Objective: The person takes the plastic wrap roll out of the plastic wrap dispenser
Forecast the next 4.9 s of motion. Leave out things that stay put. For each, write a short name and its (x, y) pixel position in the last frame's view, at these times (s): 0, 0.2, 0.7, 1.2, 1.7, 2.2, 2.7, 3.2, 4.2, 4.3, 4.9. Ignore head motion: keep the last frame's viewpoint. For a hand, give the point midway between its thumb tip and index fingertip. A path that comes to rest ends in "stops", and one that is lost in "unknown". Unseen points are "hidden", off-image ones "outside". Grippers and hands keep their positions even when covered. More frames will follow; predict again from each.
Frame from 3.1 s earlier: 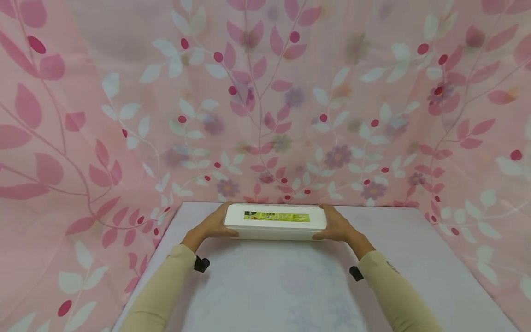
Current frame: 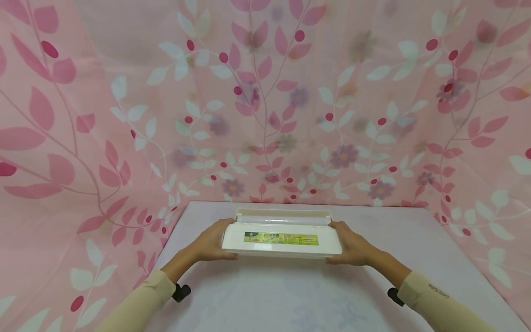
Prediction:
white dispenser lid with green label: (281, 240) (282, 241) (281, 245) (282, 248) (282, 251) (282, 253) stops
left hand: (234, 241) (234, 241) (235, 246) (237, 250) (237, 251) (237, 254) stops
right hand: (326, 244) (327, 245) (326, 250) (325, 252) (326, 257) stops

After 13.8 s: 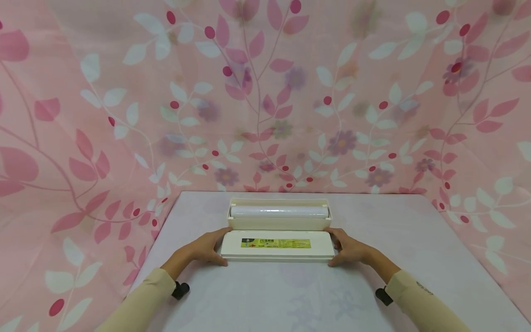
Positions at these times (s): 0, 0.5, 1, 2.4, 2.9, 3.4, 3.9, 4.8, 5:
left hand: (228, 247) (228, 247) (228, 247) (228, 247) (229, 247) (227, 247) (222, 246) (216, 229) (215, 226)
right hand: (325, 248) (325, 247) (325, 248) (325, 248) (326, 247) (326, 246) (328, 242) (345, 232) (344, 232)

